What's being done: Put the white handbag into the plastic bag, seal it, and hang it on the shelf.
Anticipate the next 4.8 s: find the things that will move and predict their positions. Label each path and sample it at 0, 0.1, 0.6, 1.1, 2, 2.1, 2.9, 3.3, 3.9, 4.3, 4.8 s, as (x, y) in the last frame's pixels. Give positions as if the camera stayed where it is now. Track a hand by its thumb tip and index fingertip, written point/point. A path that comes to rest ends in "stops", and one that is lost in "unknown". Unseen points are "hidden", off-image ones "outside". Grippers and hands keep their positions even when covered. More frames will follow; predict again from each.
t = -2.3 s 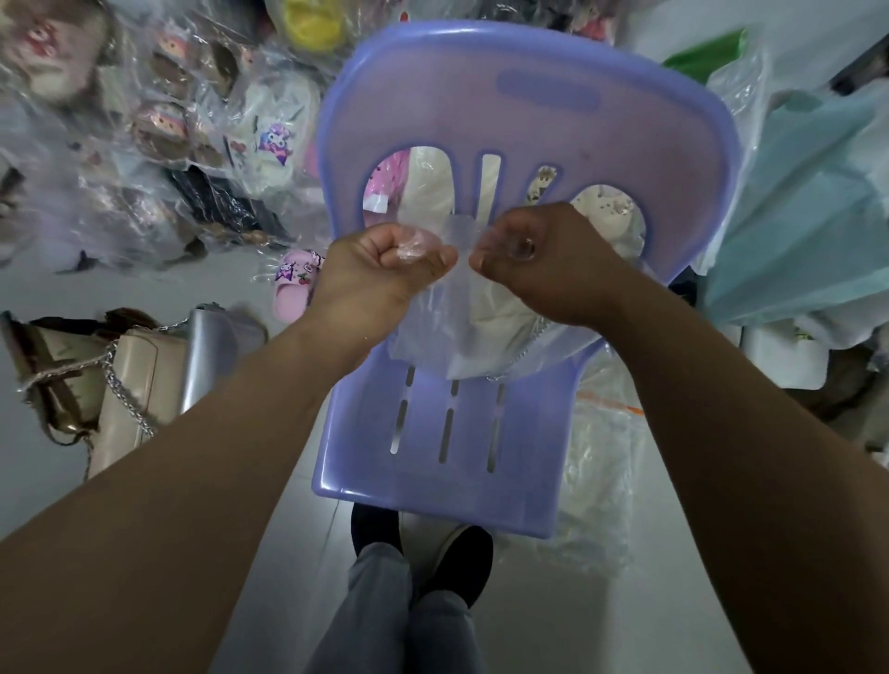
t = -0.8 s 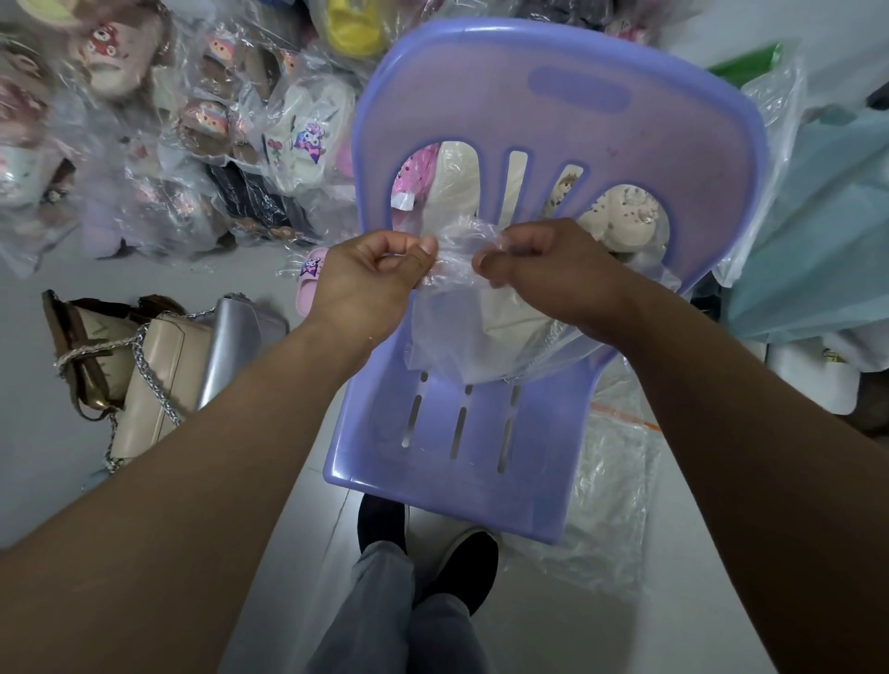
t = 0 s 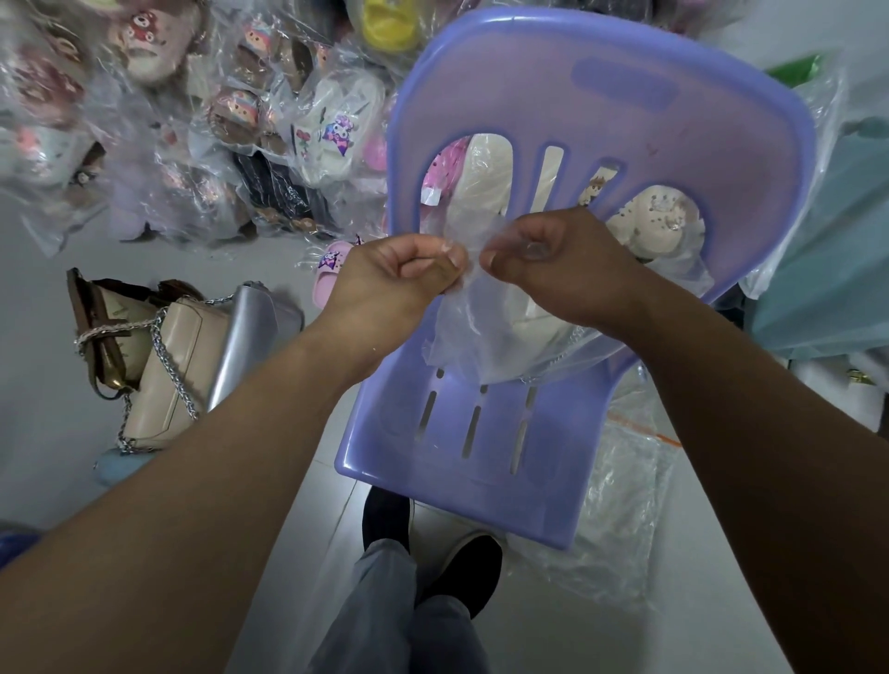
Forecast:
white handbag: (539, 322) (540, 323) (534, 328) (537, 322) (538, 327) (540, 325) (555, 307) (543, 332) (604, 440) (759, 400) hidden
frosted plastic bag: (511, 317) (509, 317) (504, 321) (507, 317) (510, 322) (512, 320) (528, 317) (539, 338) (595, 459) (765, 475) hidden
left hand: (455, 256)/(459, 259) (453, 255)/(457, 260) (463, 277)/(466, 274) (488, 266)/(483, 265) (489, 276)/(483, 269) (490, 278)/(483, 269) (482, 277)/(488, 281) (536, 300)/(530, 240) (595, 373)/(616, 402) (741, 245)/(588, 252) unknown
right hand: (485, 253)/(488, 261) (482, 260)/(482, 264) (477, 271)/(478, 276) (496, 278)/(499, 278) (523, 282)/(542, 289) (523, 284)/(546, 293) (549, 323)/(588, 243) (574, 345)/(606, 300) (614, 401)/(638, 412) (874, 439)/(839, 402) unknown

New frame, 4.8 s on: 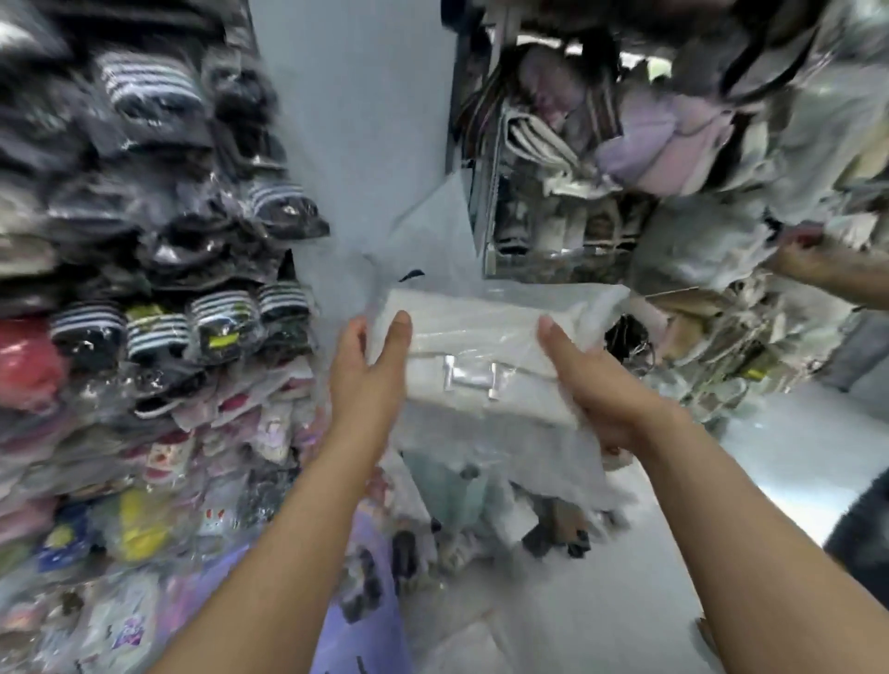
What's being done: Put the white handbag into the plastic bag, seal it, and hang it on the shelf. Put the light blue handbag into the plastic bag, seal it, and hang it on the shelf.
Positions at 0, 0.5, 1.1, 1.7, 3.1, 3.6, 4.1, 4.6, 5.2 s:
white handbag: (475, 357) (692, 77) (639, 205) (731, 246) (714, 231) (730, 229) (738, 242) hidden hidden
frosted plastic bag: (489, 382) (699, 121) (647, 233) (739, 262) (715, 241) (731, 238) (738, 250) hidden hidden
left hand: (406, 313)/(390, 314) (533, 54)/(489, 59) (545, 177)/(514, 169) (679, 248)/(632, 222) (677, 229)/(649, 228) (688, 234)/(668, 233) (578, 304)/(535, 283) outside/(8, 647) unknown
right hand: (535, 309)/(539, 324) (794, 114)/(755, 141) (711, 241)/(706, 239) (755, 277)/(745, 273) (697, 259)/(719, 260) (725, 255)/(751, 251) (621, 288)/(609, 256) (193, 594)/(188, 471) outside

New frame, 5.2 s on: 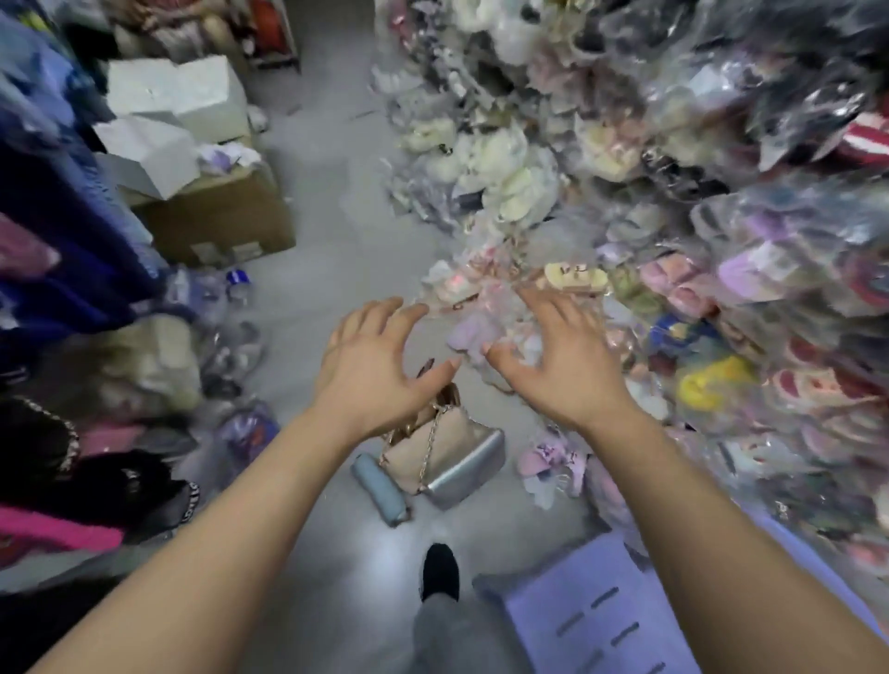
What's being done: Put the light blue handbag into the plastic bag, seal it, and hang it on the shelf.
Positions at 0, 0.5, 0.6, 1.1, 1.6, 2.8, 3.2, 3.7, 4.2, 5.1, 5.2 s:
light blue quilted handbag: (379, 488) (379, 488) (379, 488) (371, 483) (374, 500) (561, 540) (631, 638) (603, 642) outside stops
left hand: (451, 359)/(422, 307) (370, 400)/(352, 388) (368, 425)/(352, 415) (362, 482)/(361, 491) (352, 466)/(332, 477) (538, 491)/(536, 501) (621, 582)/(620, 591) (603, 598)/(597, 597) outside outside outside
right hand: (490, 341)/(521, 283) (404, 404)/(415, 371) (395, 432)/(405, 402) (368, 505)/(381, 480) (379, 491)/(387, 476) (621, 540)/(615, 539) outside outside outside outside outside

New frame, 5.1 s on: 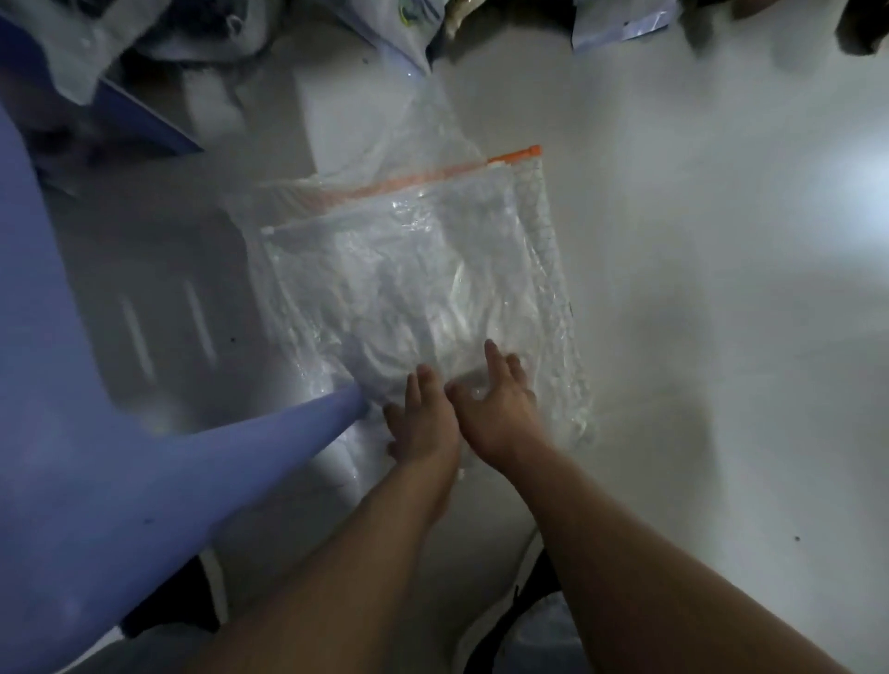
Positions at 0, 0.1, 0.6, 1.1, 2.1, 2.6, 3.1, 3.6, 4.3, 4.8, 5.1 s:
clear plastic zip bag: (403, 299) (406, 304) (452, 355) (402, 353) hidden hidden hidden hidden hidden hidden hidden
left hand: (425, 363)/(420, 377) (421, 370)/(434, 390) (416, 413)/(386, 403) (433, 366)/(381, 317) unknown
right hand: (447, 381)/(491, 338) (441, 379)/(496, 336) (506, 406)/(512, 422) (540, 427)/(591, 434) unknown

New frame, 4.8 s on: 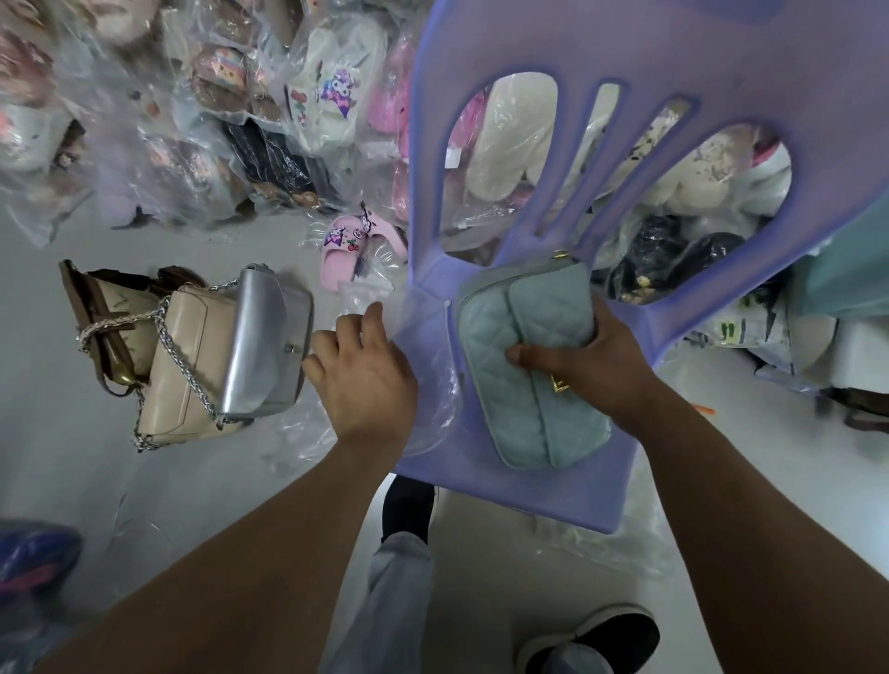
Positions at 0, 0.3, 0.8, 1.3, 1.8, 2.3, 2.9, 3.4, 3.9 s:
light blue quilted handbag: (535, 361) (502, 404) (554, 344) (562, 321) (531, 349) (531, 354) (529, 358) (535, 346) (533, 337)
clear plastic zip bag: (389, 375) (421, 307) (515, 256) (551, 263) (528, 298) (523, 324) (534, 318) (535, 336) (532, 344)
left hand: (380, 357)/(372, 317) (473, 299)/(488, 289) (510, 348)/(510, 299) (462, 276)/(516, 292) (449, 314)/(490, 341) (451, 361)/(468, 352) (464, 342)/(473, 353) (468, 334)/(501, 358) (467, 332)/(500, 338)
right hand: (510, 357)/(539, 310) (462, 399)/(505, 318) (529, 327)/(584, 309) (539, 368)/(606, 334) (621, 333)/(583, 356) (620, 317)/(586, 359) (608, 348)/(590, 351) (612, 369)/(588, 377) (535, 405)/(560, 392)

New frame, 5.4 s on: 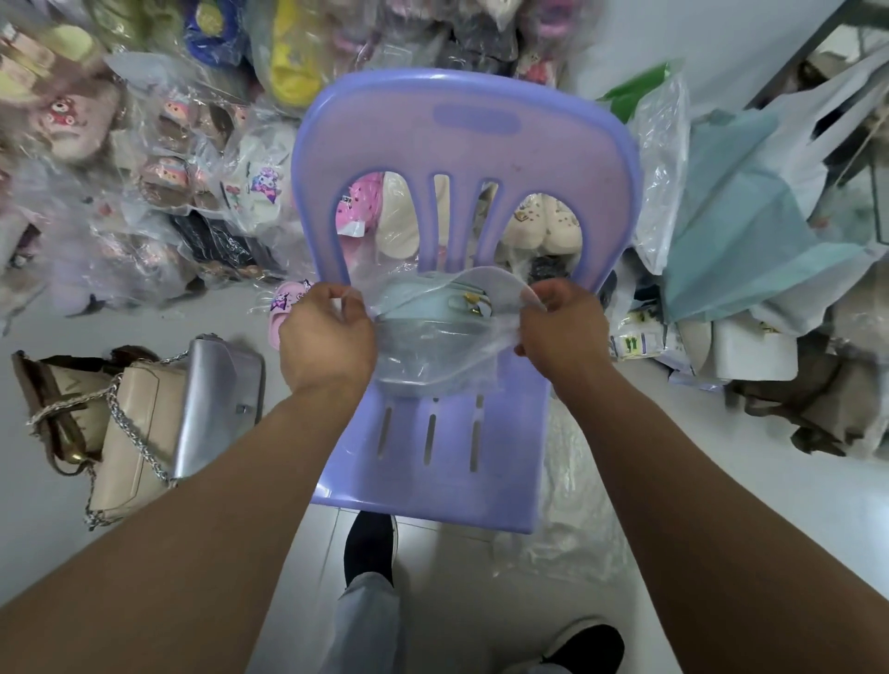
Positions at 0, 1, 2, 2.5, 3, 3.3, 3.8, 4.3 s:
light blue quilted handbag: (433, 322) (432, 341) (447, 338) (430, 335) (447, 341) (460, 370) (475, 376) hidden
clear plastic zip bag: (438, 331) (411, 319) (448, 329) (430, 335) (448, 346) (460, 370) (479, 389) hidden
left hand: (344, 291)/(348, 291) (546, 298)/(538, 276) (418, 275)/(424, 264) (363, 299)/(373, 305) (378, 270)/(391, 289) (445, 305)/(463, 335) (410, 348)/(374, 366) unknown
right hand: (530, 305)/(517, 295) (558, 311)/(554, 293) (491, 282)/(477, 278) (494, 299)/(549, 296) (513, 314)/(517, 361) (514, 282)/(480, 333) (518, 354)/(529, 346) unknown

